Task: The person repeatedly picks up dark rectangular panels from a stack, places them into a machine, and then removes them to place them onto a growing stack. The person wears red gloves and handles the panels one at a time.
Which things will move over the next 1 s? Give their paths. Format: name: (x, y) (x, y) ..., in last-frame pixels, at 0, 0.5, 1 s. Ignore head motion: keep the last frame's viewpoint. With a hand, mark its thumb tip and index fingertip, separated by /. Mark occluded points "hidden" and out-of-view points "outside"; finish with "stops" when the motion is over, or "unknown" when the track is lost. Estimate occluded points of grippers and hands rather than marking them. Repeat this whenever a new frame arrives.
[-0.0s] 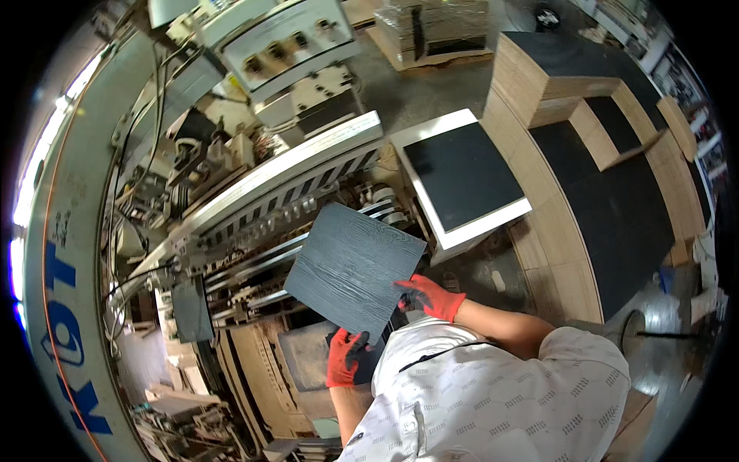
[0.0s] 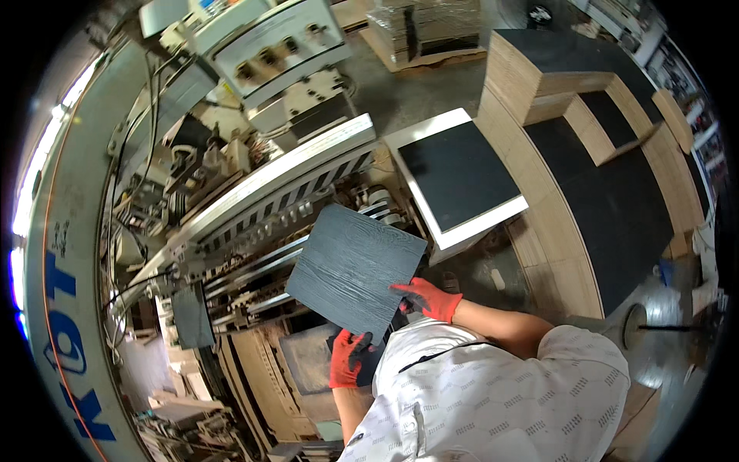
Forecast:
dark square wood-grain panel: (354, 270) (446, 223) (466, 179)
left hand: (365, 336)/(362, 326) (367, 280)/(343, 260) (373, 280)/(351, 257)
right hand: (401, 284)/(391, 285) (473, 270)/(470, 256) (499, 211)/(499, 217)

